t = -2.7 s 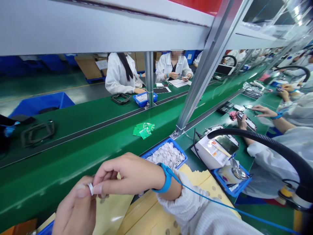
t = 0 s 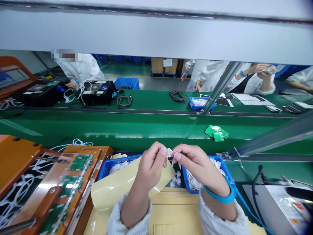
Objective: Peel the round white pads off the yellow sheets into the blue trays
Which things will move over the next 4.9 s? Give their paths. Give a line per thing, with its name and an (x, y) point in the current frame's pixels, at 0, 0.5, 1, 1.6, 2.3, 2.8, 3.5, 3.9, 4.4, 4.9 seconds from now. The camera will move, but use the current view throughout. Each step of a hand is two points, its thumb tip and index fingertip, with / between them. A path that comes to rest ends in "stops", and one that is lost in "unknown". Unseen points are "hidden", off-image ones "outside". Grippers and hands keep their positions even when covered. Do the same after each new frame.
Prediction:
left hand: (164, 147)/(166, 158) (165, 148)/(166, 158) (171, 150)/(173, 145) (168, 147)/(168, 153) (167, 144)/(165, 155) (170, 148)/(172, 146) (168, 146)/(169, 150) (165, 145)/(171, 149) (169, 150)/(170, 149) (173, 155)/(170, 149)

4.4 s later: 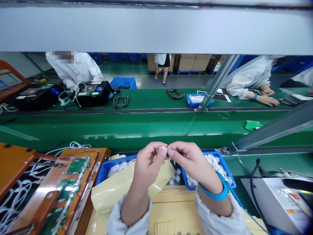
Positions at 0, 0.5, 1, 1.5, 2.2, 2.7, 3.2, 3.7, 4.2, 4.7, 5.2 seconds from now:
small white round plastic cap: (163, 150) (164, 152) (164, 153) (165, 153) (166, 153) (165, 151) (163, 148) (161, 147) (157, 144) (158, 149) (157, 151)
left hand: (165, 148)/(167, 148) (170, 153)/(166, 147) (171, 160)/(167, 148) (161, 150)/(169, 149) (168, 150)/(166, 152) (164, 146)/(165, 149) (164, 146)/(165, 142) (165, 146)/(164, 144) (159, 144)/(158, 138) (163, 149)/(159, 147) (164, 153)/(157, 144)
right hand: (167, 150)/(165, 158) (168, 153)/(167, 159) (169, 154)/(169, 160) (170, 154)/(169, 160) (168, 152)/(167, 160) (170, 151)/(168, 157) (168, 149)/(166, 151) (165, 151)/(163, 156) (166, 150)/(166, 153) (166, 151)/(165, 154) (165, 152)/(164, 155)

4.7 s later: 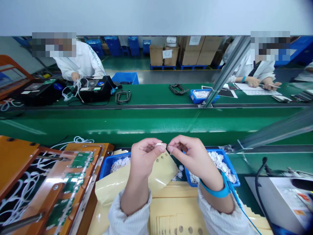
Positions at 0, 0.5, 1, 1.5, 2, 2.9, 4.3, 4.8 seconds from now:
small white round plastic cap: (161, 145) (160, 147) (155, 148) (136, 153) (92, 160) hidden hidden hidden
yellow backing sheet with round pads: (127, 180) (127, 180) (126, 183) (139, 156) (155, 121) (107, 133) (103, 139) (103, 140)
small round adhesive pad: hidden hidden hidden hidden hidden (156, 143) (163, 159) (164, 160)
left hand: (166, 146)/(161, 143) (167, 149)/(160, 140) (166, 152)/(158, 141) (144, 159)/(141, 147) (91, 155)/(97, 154) (146, 155)/(145, 139) (152, 162)/(152, 157) (160, 160)/(149, 155)
right hand: (169, 147)/(168, 151) (167, 148)/(166, 151) (150, 181)/(144, 165) unknown

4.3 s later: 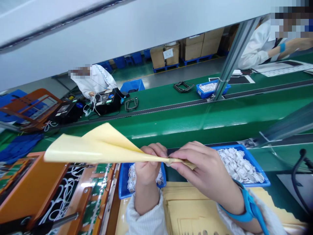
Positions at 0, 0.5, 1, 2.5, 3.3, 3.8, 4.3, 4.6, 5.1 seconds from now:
yellow backing sheet with round pads: (112, 147) (113, 147) (115, 144) (144, 183) (127, 190) (96, 158) (167, 162) (170, 168) (175, 180)
small round adhesive pad: (168, 161) (169, 161) (172, 160) (177, 159) (178, 154) (182, 152) (176, 158) (171, 160) (178, 159)
left hand: (158, 164)/(157, 159) (165, 162)/(156, 158) (170, 166)/(157, 154) (143, 180)/(149, 183) (148, 174)/(156, 170) (148, 150)/(129, 136) (167, 154)/(150, 131) (161, 143)/(143, 133) (167, 152)/(158, 136)
right hand: (170, 161)/(170, 159) (168, 164)/(171, 160) (171, 158)/(173, 164) (175, 157)/(177, 164) (179, 151)/(182, 159) (184, 148)/(187, 158) (173, 157)/(179, 165) (171, 160)/(176, 166) (180, 159)/(182, 164)

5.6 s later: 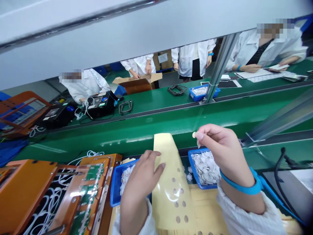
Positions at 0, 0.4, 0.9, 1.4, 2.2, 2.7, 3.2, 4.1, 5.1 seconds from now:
yellow backing sheet with round pads: (171, 183) (173, 174) stops
small round adhesive pad: (195, 135) (191, 138) (188, 140) (187, 140) (191, 141) (189, 143) (197, 141) (181, 149) (177, 153)
left hand: (164, 163)/(163, 156) (216, 187)/(208, 179) (215, 186)/(210, 176) (215, 186)/(211, 178) unknown
right hand: (193, 133)/(197, 140) (191, 134)/(194, 141) (187, 137)/(191, 143) (185, 137)/(191, 145) (191, 137)/(195, 146) (189, 140)/(191, 146) (198, 137)/(200, 146) (180, 145)/(183, 152) (176, 151)/(178, 158)

